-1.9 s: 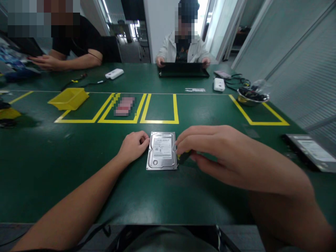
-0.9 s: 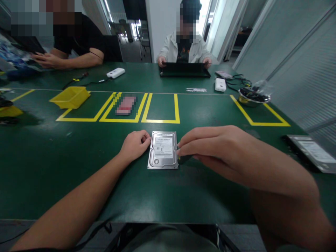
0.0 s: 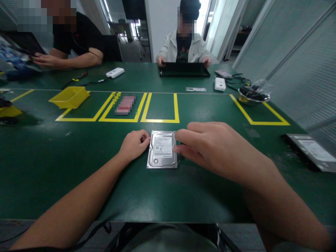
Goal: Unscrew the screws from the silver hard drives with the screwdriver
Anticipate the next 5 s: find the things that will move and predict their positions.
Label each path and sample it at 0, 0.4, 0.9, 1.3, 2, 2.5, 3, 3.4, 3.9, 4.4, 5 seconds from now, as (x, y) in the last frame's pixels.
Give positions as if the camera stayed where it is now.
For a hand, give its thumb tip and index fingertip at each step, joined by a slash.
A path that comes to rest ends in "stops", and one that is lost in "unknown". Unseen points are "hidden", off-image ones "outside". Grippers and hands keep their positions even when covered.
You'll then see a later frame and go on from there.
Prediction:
black and yellow screwdriver: (183, 148) (184, 145) (188, 148) (182, 152) (180, 153) (179, 156) (181, 153) (182, 148) (187, 145) (186, 145) (181, 150)
right hand: (179, 148)/(181, 145) (185, 151)/(182, 148) (172, 152)/(192, 149) (188, 152)/(181, 153) (187, 152)/(180, 158) (191, 153)/(174, 158) (188, 152)/(177, 153) (180, 152)/(183, 149) (175, 151)/(187, 147) (176, 148)/(185, 147) (188, 152)/(181, 153)

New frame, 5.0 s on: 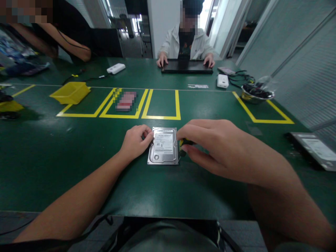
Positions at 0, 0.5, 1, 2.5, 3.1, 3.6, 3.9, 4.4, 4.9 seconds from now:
black and yellow screwdriver: (183, 144) (181, 149) (181, 148) (186, 143) (212, 125) (205, 109) (200, 114) (197, 115) (197, 114)
right hand: (189, 147)/(183, 148) (196, 146)/(179, 153) (193, 145)/(180, 154) (180, 151)/(187, 146) (203, 128)/(214, 122) (199, 109)/(209, 105) (197, 116)/(204, 111) (194, 118)/(200, 113) (193, 118)/(198, 114)

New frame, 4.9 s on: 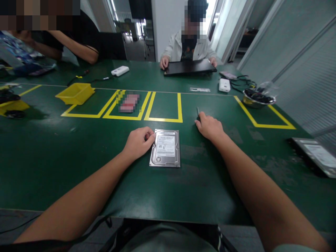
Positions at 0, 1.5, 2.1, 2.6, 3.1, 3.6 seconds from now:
left hand: (154, 136)/(153, 138) (156, 136)/(153, 133) (182, 147)/(172, 120) (192, 154)/(182, 125) (187, 151)/(179, 124) (184, 150)/(178, 125)
right hand: (196, 121)/(200, 118) (167, 210)/(168, 211) (152, 248)/(152, 244) (154, 243)/(153, 242) (154, 243)/(153, 242) (152, 240)/(153, 242)

